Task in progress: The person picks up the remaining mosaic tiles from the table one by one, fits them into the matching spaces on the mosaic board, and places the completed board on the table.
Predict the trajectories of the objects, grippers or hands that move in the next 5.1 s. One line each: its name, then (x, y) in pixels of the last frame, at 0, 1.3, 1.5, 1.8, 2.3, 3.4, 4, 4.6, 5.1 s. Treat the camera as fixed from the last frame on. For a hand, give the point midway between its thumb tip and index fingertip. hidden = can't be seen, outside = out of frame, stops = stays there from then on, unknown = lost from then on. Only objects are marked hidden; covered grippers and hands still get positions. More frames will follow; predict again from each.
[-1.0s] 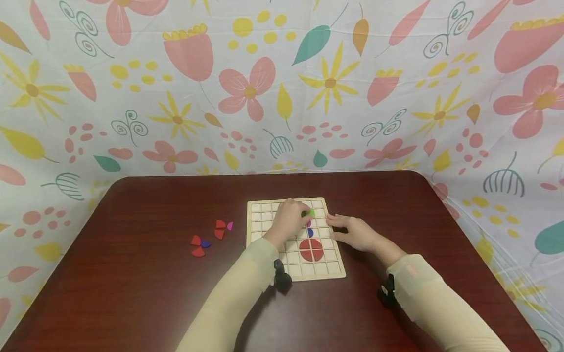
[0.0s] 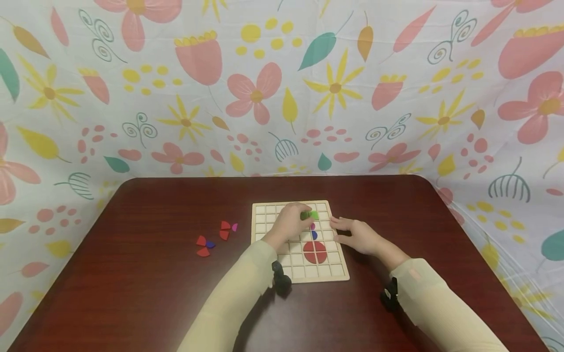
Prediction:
left hand: (322, 214) (303, 215) (298, 216) (291, 217) (278, 217) (254, 216) (237, 216) (226, 221) (223, 240)

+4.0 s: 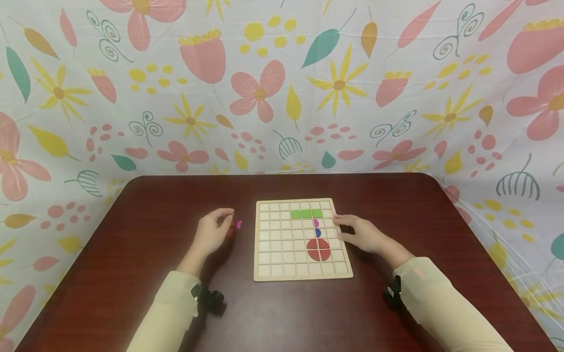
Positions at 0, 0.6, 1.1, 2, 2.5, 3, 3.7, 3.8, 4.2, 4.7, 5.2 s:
blue semicircle tile: (215, 241) (215, 241) (215, 240) (214, 239) (218, 230) (227, 229) (235, 229) (236, 229) (242, 227) (251, 227) (259, 227)
left hand: (241, 213) (230, 219) (227, 237) (226, 239) (230, 228) (239, 229) (244, 226) (245, 226) (251, 225) (259, 225) (269, 226)

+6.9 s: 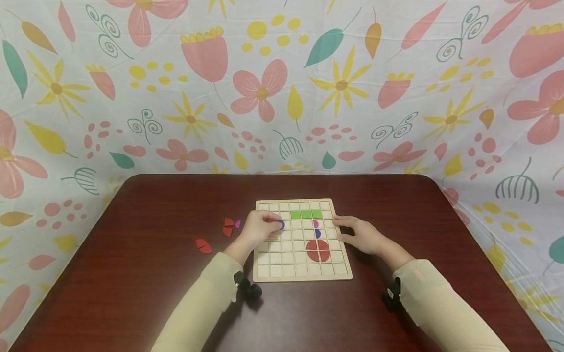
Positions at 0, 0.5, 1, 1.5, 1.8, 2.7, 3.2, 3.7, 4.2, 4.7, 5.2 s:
blue semicircle tile: (281, 225) (287, 224) (290, 224) stops
left hand: (291, 222) (296, 222) (300, 221) (301, 221) (301, 221) (304, 225) (304, 222) (303, 222) (305, 223) (304, 223) (296, 218)

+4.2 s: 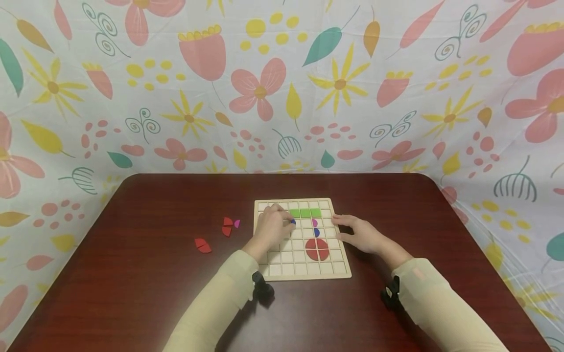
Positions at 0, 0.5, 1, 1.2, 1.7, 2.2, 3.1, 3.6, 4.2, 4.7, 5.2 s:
pink semicircle tile: (236, 223) (236, 223) (236, 223) (236, 223) (236, 223) hidden hidden (236, 221) (240, 220) (247, 220) (248, 222)
left hand: (304, 222) (303, 222) (295, 218) (292, 218) (283, 219) (273, 218) (253, 219) (246, 221) (249, 222) (254, 221) (256, 222)

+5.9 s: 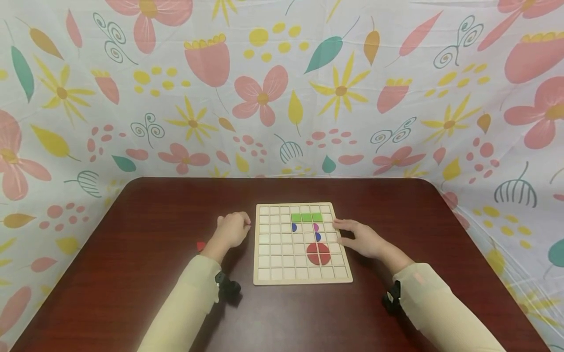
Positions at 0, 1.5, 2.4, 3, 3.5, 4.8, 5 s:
pink semicircle tile: hidden (250, 220) (257, 222) (266, 227) (274, 229) (287, 230) (288, 231)
left hand: (259, 226) (259, 225) (268, 224) (277, 227) (285, 229) (298, 231) (299, 230)

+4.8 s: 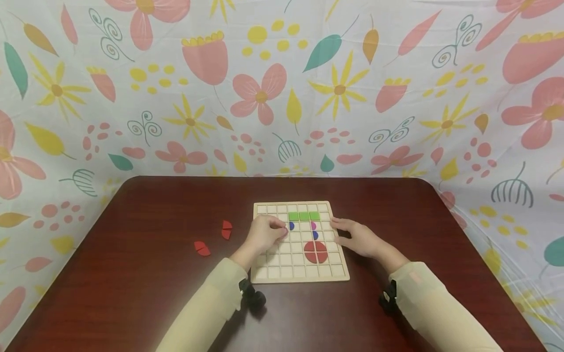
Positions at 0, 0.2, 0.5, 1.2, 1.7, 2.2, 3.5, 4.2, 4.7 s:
left hand: (296, 230) (297, 230) (298, 229) (300, 231) (300, 230) (299, 233) (286, 226) (273, 225) (258, 223)

